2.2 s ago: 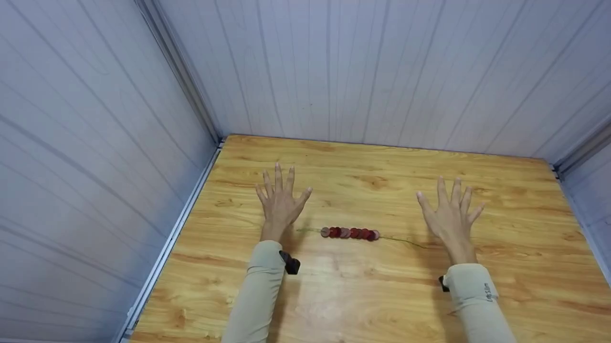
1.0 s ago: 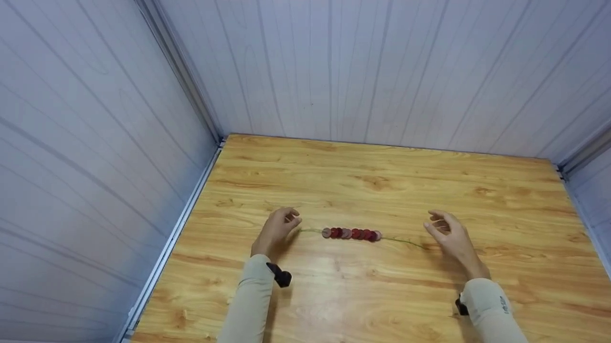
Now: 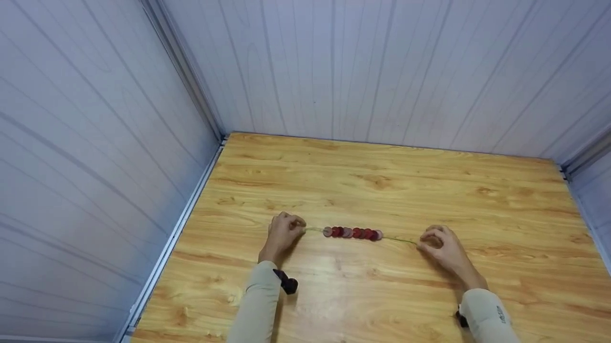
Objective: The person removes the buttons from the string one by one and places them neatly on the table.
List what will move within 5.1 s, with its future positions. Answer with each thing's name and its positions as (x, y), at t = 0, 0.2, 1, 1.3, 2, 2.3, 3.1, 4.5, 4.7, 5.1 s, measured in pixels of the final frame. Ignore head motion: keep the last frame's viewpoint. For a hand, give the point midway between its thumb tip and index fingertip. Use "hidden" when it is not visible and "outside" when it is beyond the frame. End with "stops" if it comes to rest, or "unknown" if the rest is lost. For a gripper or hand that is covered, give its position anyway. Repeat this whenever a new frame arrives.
right hand: (416, 240) (416, 242) (419, 241) (421, 241) (429, 233) (430, 231) (427, 237) stops

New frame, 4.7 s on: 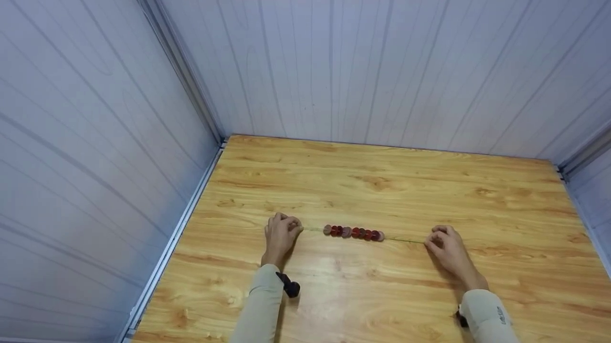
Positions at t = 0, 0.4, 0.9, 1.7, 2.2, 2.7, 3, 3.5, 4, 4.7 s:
right hand: (424, 241) (423, 241) (421, 238) (396, 232) (383, 232) (374, 233) (375, 234) (376, 235) (380, 234) (386, 233)

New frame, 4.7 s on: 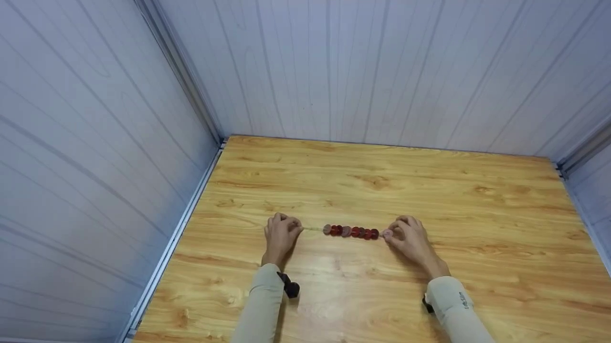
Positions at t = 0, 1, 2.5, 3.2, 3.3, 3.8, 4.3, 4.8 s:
pink button: (387, 233) (399, 233) (418, 235) (425, 235) (426, 236) (430, 238) (434, 241) (443, 236)
right hand: (384, 232) (396, 231) (416, 232) (424, 234) (425, 234) (429, 236) (433, 238) (440, 232)

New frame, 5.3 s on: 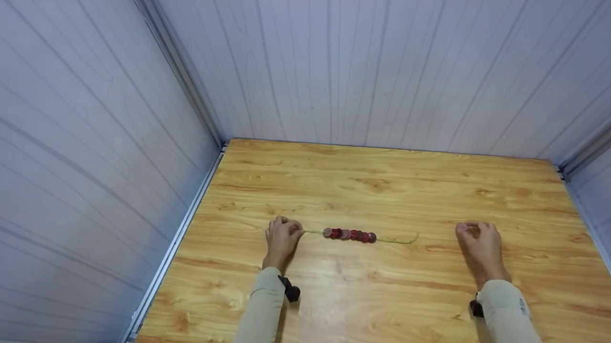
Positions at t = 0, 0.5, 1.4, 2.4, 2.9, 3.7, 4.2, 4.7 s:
right hand: (460, 223) (461, 223) (459, 223) (462, 215) (450, 211) (417, 210) (401, 214) (388, 220)

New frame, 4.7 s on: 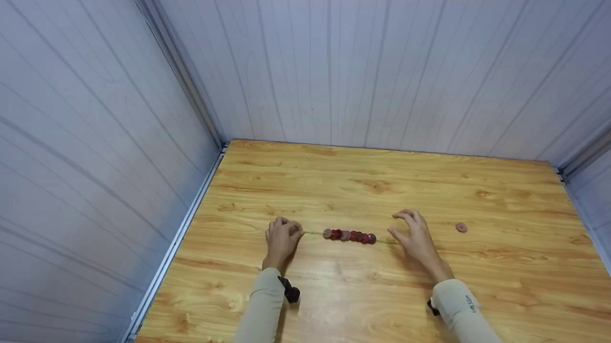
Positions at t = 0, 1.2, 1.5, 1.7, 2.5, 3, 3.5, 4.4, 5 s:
dark red button: (372, 238) (372, 238) (372, 239) (372, 239) (373, 238) (375, 237) (379, 238) (388, 238) (397, 238)
right hand: (388, 221) (372, 234) (370, 236) (369, 237) (368, 237) (371, 236) (376, 237) (386, 238) (394, 239)

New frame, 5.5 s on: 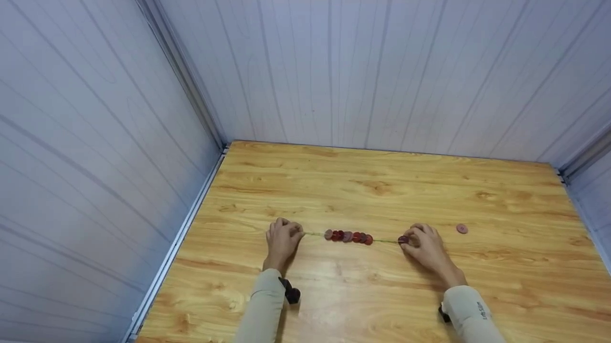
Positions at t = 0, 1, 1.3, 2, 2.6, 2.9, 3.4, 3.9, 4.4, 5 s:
dark red button: (403, 240) (413, 240) (416, 240) (421, 241) (424, 241) (427, 243) (431, 245) (433, 246) (435, 248) (439, 239)
right hand: (400, 239) (411, 240) (414, 239) (420, 241) (423, 240) (426, 242) (429, 244) (431, 244) (433, 246) (437, 237)

